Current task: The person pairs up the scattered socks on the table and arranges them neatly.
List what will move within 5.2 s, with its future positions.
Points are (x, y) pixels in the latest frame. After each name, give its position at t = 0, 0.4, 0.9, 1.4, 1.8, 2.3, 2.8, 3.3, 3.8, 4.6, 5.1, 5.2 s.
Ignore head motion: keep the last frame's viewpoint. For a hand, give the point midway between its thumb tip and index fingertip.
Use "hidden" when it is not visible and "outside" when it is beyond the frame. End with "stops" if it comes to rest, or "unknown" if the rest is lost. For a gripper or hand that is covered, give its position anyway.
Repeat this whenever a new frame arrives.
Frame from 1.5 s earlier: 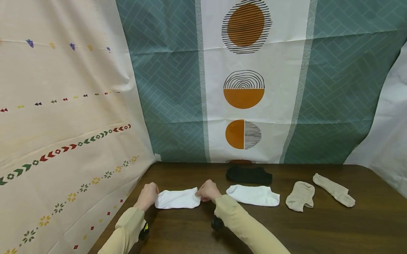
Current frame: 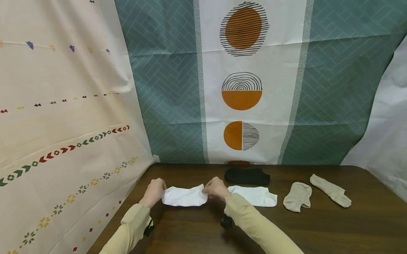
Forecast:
white ankle sock: (184, 197) (189, 195) (195, 192) (201, 191) (205, 190) (211, 188) (214, 187) (218, 186) (224, 185) (232, 186) (238, 187) (240, 187)
left hand: (160, 191) (165, 188) (171, 185) (176, 184) (181, 182) (186, 181) (189, 180) (193, 179) (198, 179) (207, 178) (213, 181) (213, 181)
right hand: (202, 193) (205, 191) (211, 188) (217, 187) (221, 186) (227, 185) (231, 185) (236, 184) (241, 183) (250, 183) (257, 185) (258, 185)

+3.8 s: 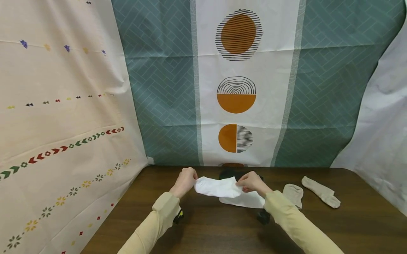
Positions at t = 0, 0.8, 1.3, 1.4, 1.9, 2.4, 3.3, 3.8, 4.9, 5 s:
white ankle sock: (218, 187) (227, 188) (233, 189) (234, 189) (239, 190) (242, 191) (244, 193) stops
left hand: (193, 181) (202, 180) (207, 182) (208, 182) (213, 183) (217, 184) (219, 187) (219, 188) (228, 192) (229, 194)
right hand: (235, 185) (244, 185) (250, 187) (252, 187) (257, 189) (260, 190) (263, 193) (263, 195) (261, 193) (260, 195)

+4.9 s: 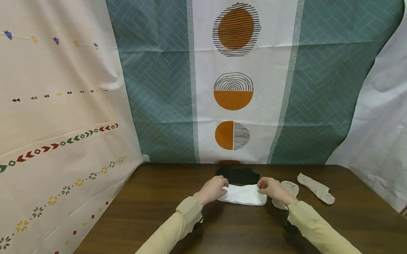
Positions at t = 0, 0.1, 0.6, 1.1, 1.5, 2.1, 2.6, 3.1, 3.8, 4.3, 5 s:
beige ankle sock: (289, 189) (289, 189) (289, 189) (289, 189) (289, 189) (289, 189) (289, 189) (289, 189) (284, 194) (285, 199) (286, 200)
left hand: (225, 190) (225, 192) (225, 199) (224, 198) (225, 197) (234, 192) (251, 197) (266, 208) (280, 220) (292, 231) (276, 198)
right hand: (258, 191) (256, 192) (257, 197) (256, 194) (256, 192) (273, 185) (288, 189) (297, 199) (296, 202) stops

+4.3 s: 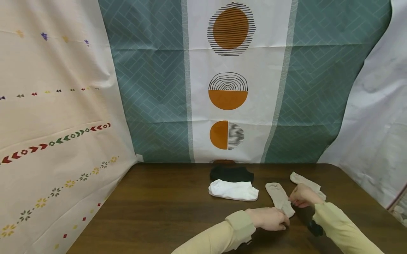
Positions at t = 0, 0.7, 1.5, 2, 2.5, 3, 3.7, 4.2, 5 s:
left hand: (285, 229) (269, 197) (273, 206) (267, 192) (265, 191) (264, 191) (268, 191) (266, 189) (259, 188)
right hand: (290, 201) (292, 202) (292, 207) (294, 205) (293, 209) unknown

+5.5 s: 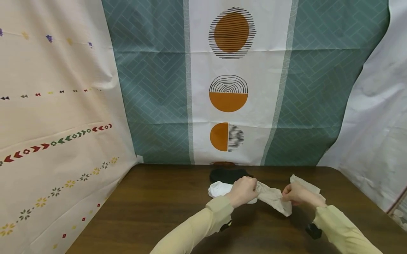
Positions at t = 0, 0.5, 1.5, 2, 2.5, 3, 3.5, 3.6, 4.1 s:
beige ankle sock: (273, 198) (263, 199) (251, 199) (243, 201) (240, 203) (239, 206) (239, 208) stops
left hand: (253, 191) (242, 193) (228, 197) (222, 198) (219, 201) (218, 206) (218, 210) stops
right hand: (283, 200) (273, 201) (260, 199) (252, 200) (249, 202) (248, 204) (248, 207) (248, 207) (249, 210)

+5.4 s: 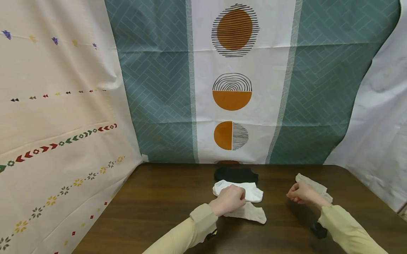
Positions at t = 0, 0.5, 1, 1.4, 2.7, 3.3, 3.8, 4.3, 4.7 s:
beige ankle sock: (315, 186) (315, 186) (315, 186) (307, 183) (310, 183) (306, 187) stops
left hand: (240, 200) (253, 191) (264, 190) (272, 191) (285, 198) (291, 198) (294, 198) stops
right hand: (288, 198) (300, 194) (308, 194) (310, 192) (316, 195) (315, 200) (315, 194) (314, 196) (312, 196)

